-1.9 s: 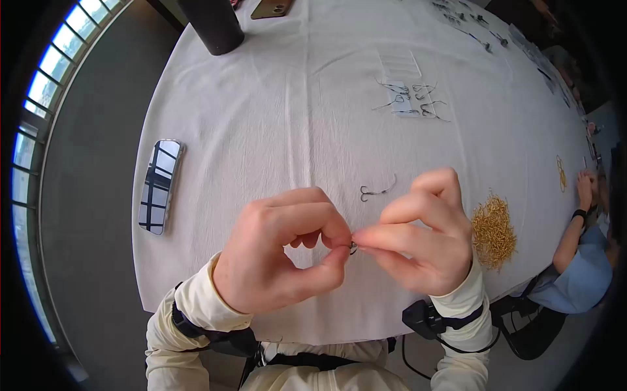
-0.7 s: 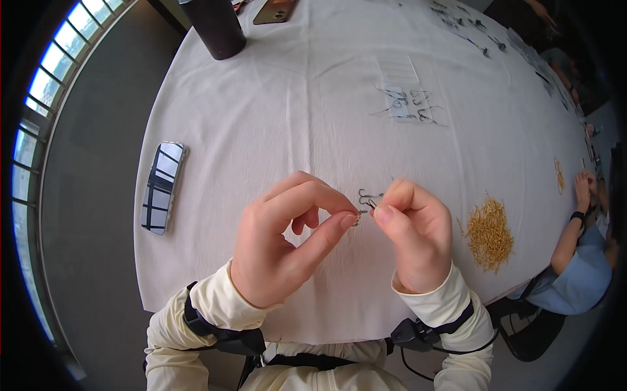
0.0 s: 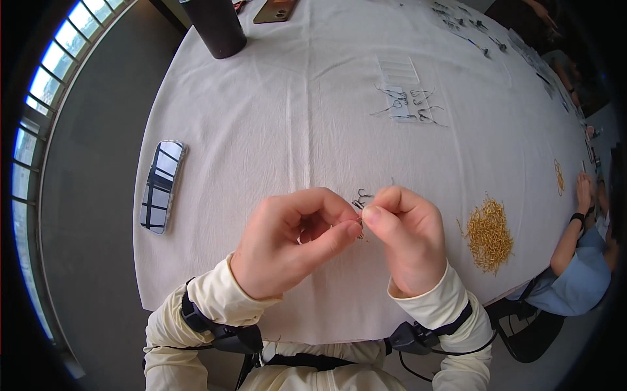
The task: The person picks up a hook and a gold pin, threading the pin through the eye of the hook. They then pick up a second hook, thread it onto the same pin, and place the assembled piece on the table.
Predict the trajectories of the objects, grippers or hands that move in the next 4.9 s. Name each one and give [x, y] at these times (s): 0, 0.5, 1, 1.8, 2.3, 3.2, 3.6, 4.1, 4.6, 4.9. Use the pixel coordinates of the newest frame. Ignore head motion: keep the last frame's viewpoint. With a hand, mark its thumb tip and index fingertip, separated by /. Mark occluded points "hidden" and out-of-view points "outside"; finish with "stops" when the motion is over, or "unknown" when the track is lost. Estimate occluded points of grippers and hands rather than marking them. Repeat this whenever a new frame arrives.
dark fishing hook with short leader: [358, 205] [345, 201] [367, 195] [369, 225] [370, 230] [364, 228] [372, 226] [370, 232] [373, 239] [375, 244]
small gold pin: [363, 236] [353, 217] [365, 215] [382, 224] [385, 227] [385, 225] [388, 224] [382, 233] [386, 241] [386, 243]
left hand: [350, 229]/[349, 226] [332, 204]/[341, 209] [341, 213]/[359, 194] [350, 234]/[364, 220] [352, 234]/[356, 235] [332, 231]/[327, 232] [331, 231]/[341, 219] [352, 241]/[355, 231] [362, 249]/[361, 243] [362, 244]/[363, 246]
right hand: [369, 211]/[366, 217] [360, 229]/[365, 223] [383, 219]/[385, 217] [391, 230]/[388, 224] [395, 230]/[390, 224] [400, 228]/[397, 224] [404, 228]/[400, 224] [399, 235]/[395, 231] [398, 242]/[399, 241] [405, 242]/[402, 242]

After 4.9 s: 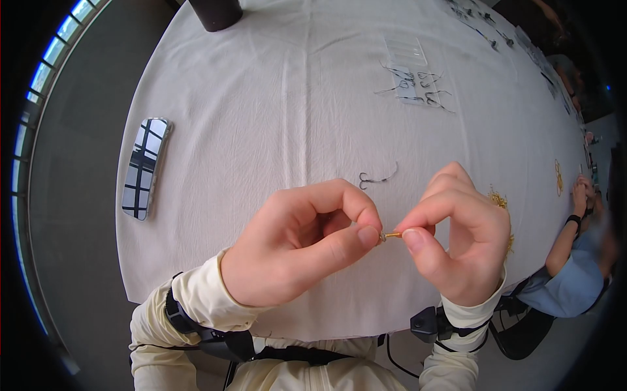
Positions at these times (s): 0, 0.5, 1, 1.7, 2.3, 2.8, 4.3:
dark fishing hook with short leader: [381, 237] [367, 237] [379, 241] [378, 236] [373, 227] [371, 239] [373, 238]
left hand: [367, 237]/[367, 239] [364, 253]/[359, 246] [362, 247]/[358, 244] [352, 245]/[353, 245] [358, 248]/[365, 227] [359, 233]/[365, 234] [358, 238]/[360, 232]
right hand: [415, 236]/[412, 236] [410, 230]/[413, 231] [410, 229]/[416, 230] [416, 220]/[417, 220] [405, 219]/[412, 222] [401, 225]/[407, 226] [405, 227]/[412, 229]

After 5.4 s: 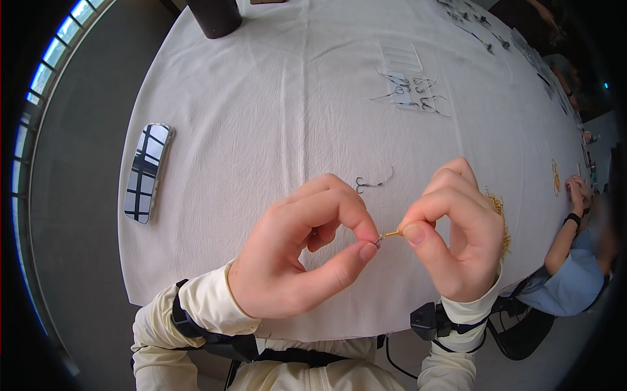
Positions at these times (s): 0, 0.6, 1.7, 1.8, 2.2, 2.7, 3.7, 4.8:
dark fishing hook with short leader: [377, 242] [356, 250] [377, 254] [377, 255] [363, 251] [355, 259] [382, 240] [538, 238]
small gold pin: hidden [391, 240] [395, 250] [395, 250] [394, 254] [393, 252] [399, 229] [550, 232]
left hand: [368, 256]/[363, 246] [361, 262]/[361, 249] [348, 257]/[356, 256] [351, 259]/[358, 256] [353, 265]/[361, 252] [355, 268]/[359, 264] [362, 246]/[362, 247] [315, 183]/[317, 193]

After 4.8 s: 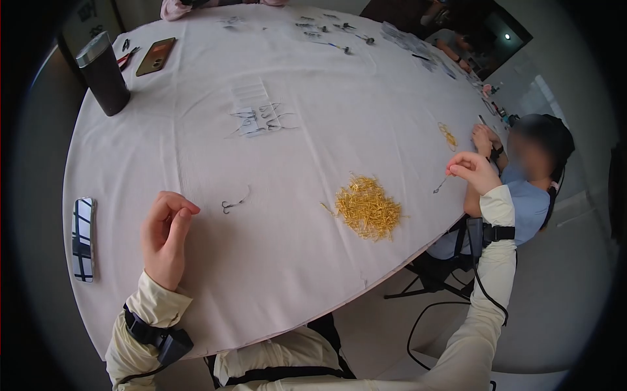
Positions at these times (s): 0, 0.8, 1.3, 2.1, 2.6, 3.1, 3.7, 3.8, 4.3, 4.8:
dark fishing hook with short leader: [437, 189] [418, 185] stops
small gold pin: [446, 178] [412, 174] stops
dark fishing hook with short leader: [231, 205] [231, 205] [231, 205] [231, 205] [239, 194] [226, 220] [229, 222] [228, 223] [221, 224] [214, 226]
small gold pin: hidden hidden hidden hidden [196, 216] [191, 214] [196, 214] [198, 215] [219, 224] [206, 219]
left hand: [187, 209]/[192, 217] [184, 211]/[192, 212] [188, 220]/[196, 217] [174, 211]/[183, 210] [194, 223]/[197, 217] [190, 219]/[193, 216] [193, 220]/[196, 219] [196, 220]/[200, 219] [214, 231]/[216, 228] [207, 226]/[211, 228]
right hand: [450, 167]/[448, 167] [400, 148]/[399, 139] [326, 207]/[329, 206] [241, 203]/[234, 190] [247, 197]/[246, 192] [251, 211]/[241, 201] [248, 205]/[245, 196] [244, 205]/[242, 198] [227, 225]/[225, 220] [222, 225]/[215, 211]

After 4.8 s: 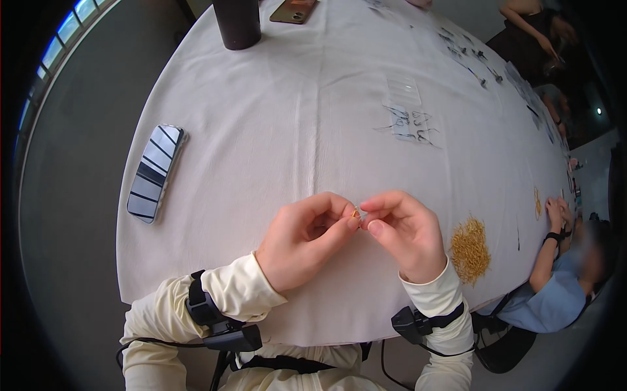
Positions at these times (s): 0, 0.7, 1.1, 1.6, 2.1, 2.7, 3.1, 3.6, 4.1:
dark fishing hook with short leader: [361, 223] [370, 223] [371, 229] [372, 236] [373, 243] [378, 227] [373, 223] hidden hidden
small gold pin: [355, 213] [366, 215] [366, 221] [362, 216] [364, 215] [366, 219] [363, 218] [369, 227] hidden
right hand: [370, 225]/[366, 208] [379, 213]/[373, 211] [374, 217]/[369, 212] [367, 219]/[368, 212] [376, 224]/[379, 220] [382, 227]/[385, 224] [379, 230]/[381, 225] [376, 227]/[378, 223] [371, 233]/[372, 226]

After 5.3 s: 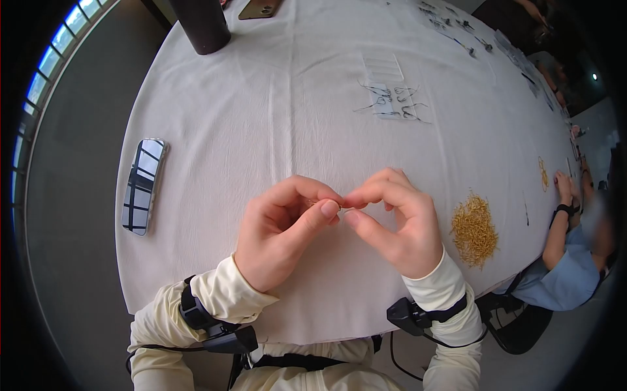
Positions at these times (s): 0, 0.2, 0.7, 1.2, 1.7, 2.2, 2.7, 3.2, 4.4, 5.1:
dark fishing hook with short leader: [345, 210] hidden hidden hidden hidden hidden hidden hidden [345, 205] [340, 224]
small gold pin: hidden hidden hidden [318, 217] [319, 218] [321, 220] [323, 223] [317, 215] [309, 207] [309, 212]
left hand: [331, 206]/[335, 206] [332, 207]/[341, 204] [335, 212]/[338, 210] [336, 215]/[337, 215] [336, 219]/[335, 220] [335, 222]/[334, 222] [339, 227]/[337, 223] [338, 219]/[336, 218] [332, 205]/[334, 208] [337, 209]/[339, 215]
right hand: [354, 215]/[352, 207] [349, 216]/[350, 212] [350, 218]/[353, 216] [356, 210]/[356, 206] [357, 214]/[359, 210] [357, 216]/[360, 209] [357, 213]/[362, 210] [356, 213]/[357, 206] [352, 206]/[355, 205] [361, 202]/[365, 201]

